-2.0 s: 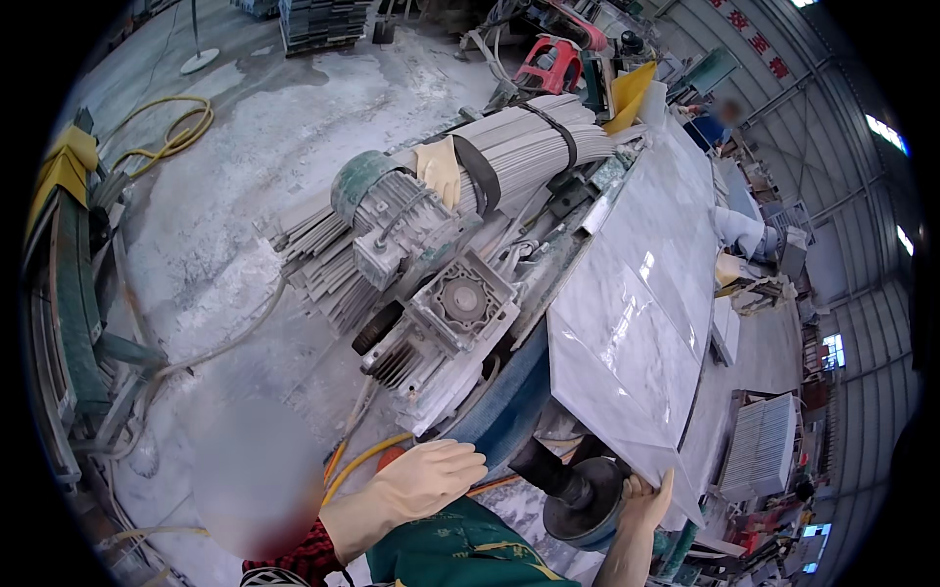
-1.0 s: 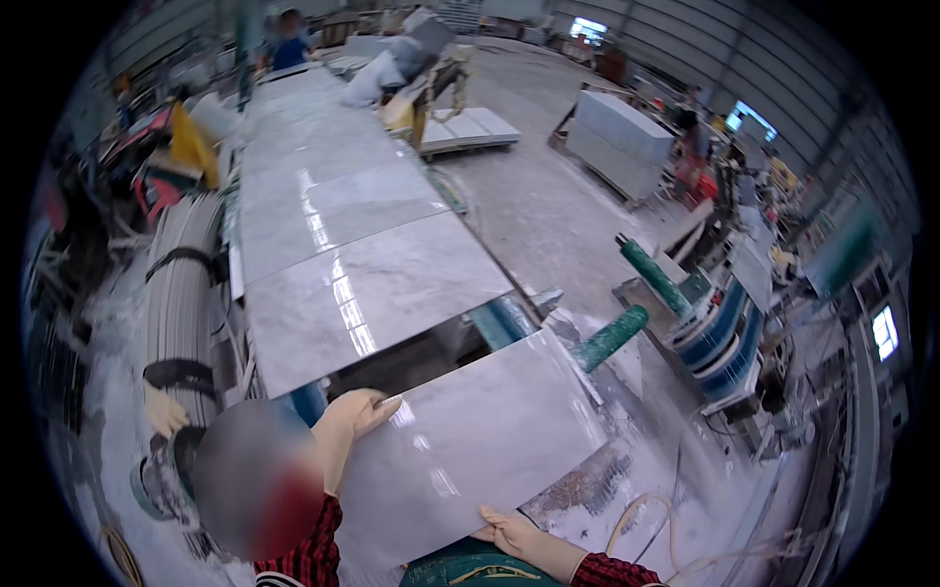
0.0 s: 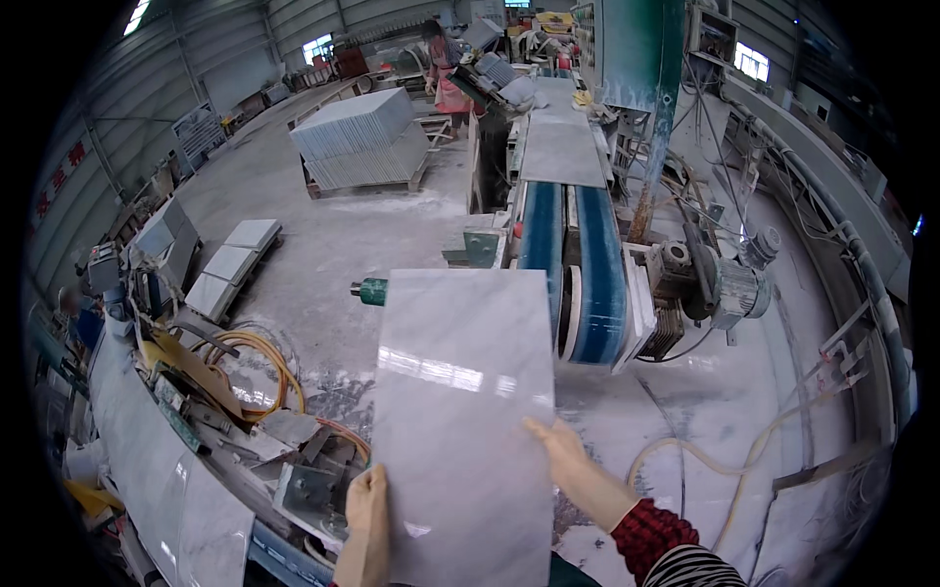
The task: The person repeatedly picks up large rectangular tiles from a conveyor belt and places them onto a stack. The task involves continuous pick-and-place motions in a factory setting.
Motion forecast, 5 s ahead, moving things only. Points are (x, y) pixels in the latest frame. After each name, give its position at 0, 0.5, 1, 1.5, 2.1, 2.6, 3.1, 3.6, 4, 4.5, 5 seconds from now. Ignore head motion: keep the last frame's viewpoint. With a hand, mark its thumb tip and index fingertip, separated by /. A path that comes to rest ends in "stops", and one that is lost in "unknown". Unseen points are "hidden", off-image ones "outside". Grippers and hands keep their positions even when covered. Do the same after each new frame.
light grey marble tile: (464, 418) (554, 383) (553, 380) (556, 332) (561, 273) (561, 240) (561, 234) (560, 228) stops
left hand: (377, 466)/(384, 486) (470, 412)/(471, 428) (466, 402)/(473, 416) (488, 338)/(494, 351) (490, 344)/(504, 354) (501, 297)/(507, 300) (505, 294)/(512, 297) (504, 286)/(506, 290) (506, 287)/(510, 291) (508, 292)/(512, 300) (515, 285)/(522, 286)
right hand: (525, 423)/(522, 420) (609, 382)/(602, 380) (594, 510)/(588, 507) (615, 475)/(615, 442) (623, 383)/(628, 383) (620, 319)/(621, 343) (633, 314)/(623, 338) (628, 300)/(621, 329) (626, 301)/(622, 328) (622, 329)/(628, 330) (624, 329)/(600, 328)

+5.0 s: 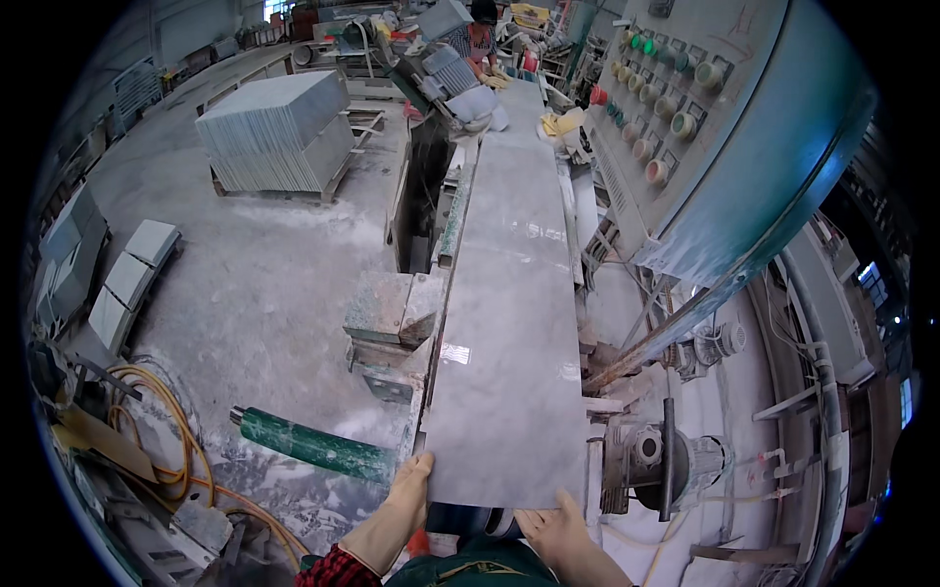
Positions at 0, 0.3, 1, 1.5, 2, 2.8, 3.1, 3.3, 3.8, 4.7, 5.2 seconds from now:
left hand: (431, 455)/(441, 455) (408, 478)/(399, 453) (350, 585)/(345, 569) outside outside unknown
right hand: (559, 501)/(532, 497) (575, 479)/(544, 482) (406, 583)/(401, 561) outside outside unknown

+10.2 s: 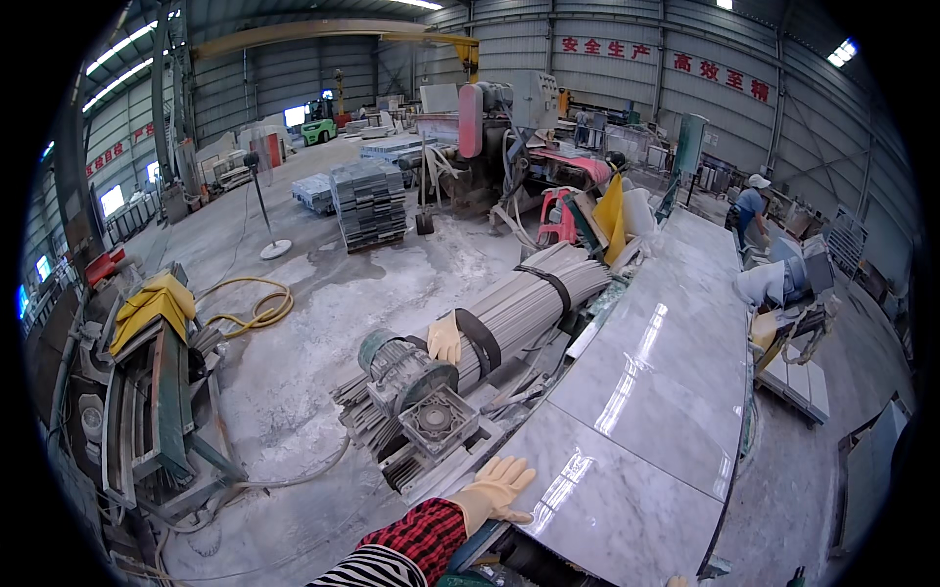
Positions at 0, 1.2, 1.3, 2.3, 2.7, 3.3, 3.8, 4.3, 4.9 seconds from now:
grey marble tile with dark veins: (613, 492) (613, 492) (613, 492) (613, 492) (613, 492) (613, 492) (613, 492) (613, 492) (639, 541)
right hand: outside/(676, 578) outside/(672, 583) outside/(672, 584) outside outside outside outside outside outside

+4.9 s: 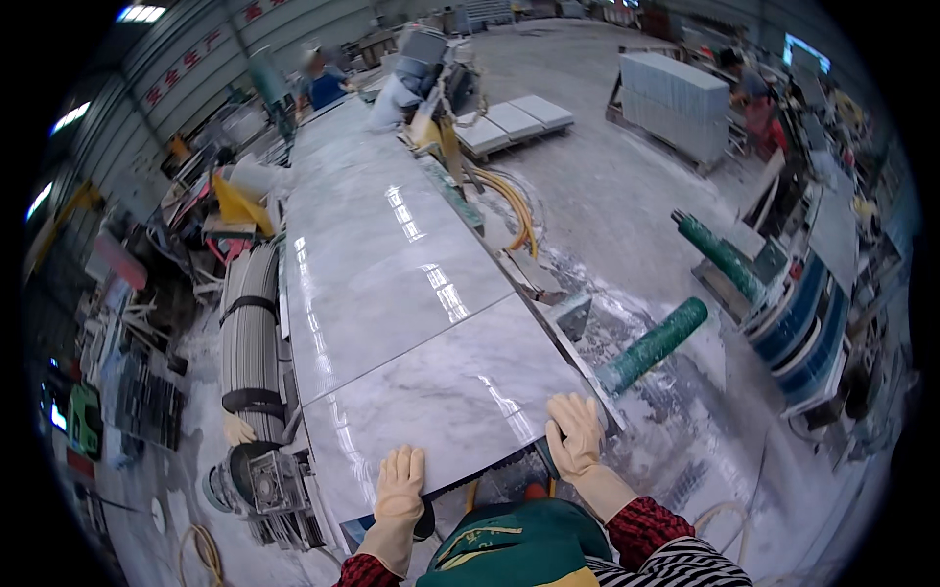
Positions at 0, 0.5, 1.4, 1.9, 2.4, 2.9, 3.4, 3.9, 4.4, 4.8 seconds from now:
grey marble tile with dark veins: (433, 404) (431, 380) (405, 370) (417, 407) (292, 464) (312, 456) (303, 473) (383, 493) (432, 475) (595, 383)
left hand: (417, 487)/(421, 450) (349, 478)/(362, 440) (332, 491)/(345, 436) (378, 488)/(384, 450) (360, 549)/(350, 537) (373, 552)/(374, 539) (373, 543)/(376, 529) (360, 511)/(348, 487) (404, 443)/(396, 442) (458, 377)/(442, 393)
right hand: (555, 426)/(554, 408) (478, 485)/(469, 475) (400, 486)/(388, 475) (392, 479)/(398, 459) (433, 402)/(444, 391) (442, 390)/(445, 386) (460, 424)/(463, 418) (509, 513)/(507, 508) (493, 527)/(488, 522) (571, 471)/(565, 474)

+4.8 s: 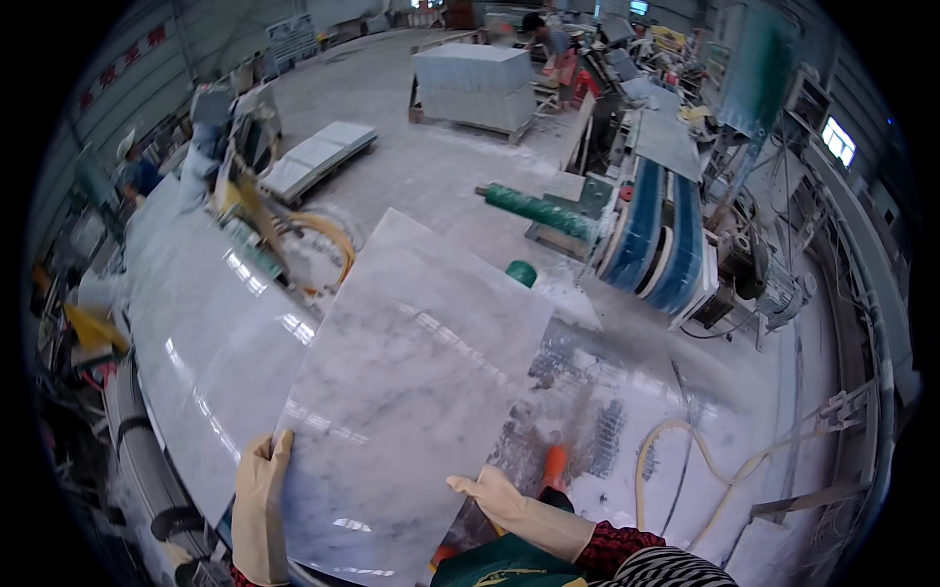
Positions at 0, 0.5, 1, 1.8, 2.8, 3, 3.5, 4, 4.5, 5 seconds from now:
grey marble tile with dark veins: (404, 396) (626, 298) (638, 306) (626, 322) (658, 215) (657, 211) (656, 209) (658, 205) stops
left hand: (291, 435)/(289, 454) (556, 304)/(547, 325) (573, 302)/(571, 319) (556, 373)/(546, 368) (610, 228)/(614, 237) (606, 229)/(610, 237) (609, 225)/(612, 234) (612, 222)/(614, 232) (612, 224)/(616, 231) (615, 215)/(620, 221)
right hand: (453, 481)/(451, 485) (668, 317)/(659, 319) (680, 353)/(677, 340) (657, 427)/(649, 434) (691, 272)/(683, 292) (694, 265)/(686, 281) (693, 269)/(683, 285) (696, 260)/(688, 278) (697, 263)/(689, 274) (677, 271)/(664, 273)

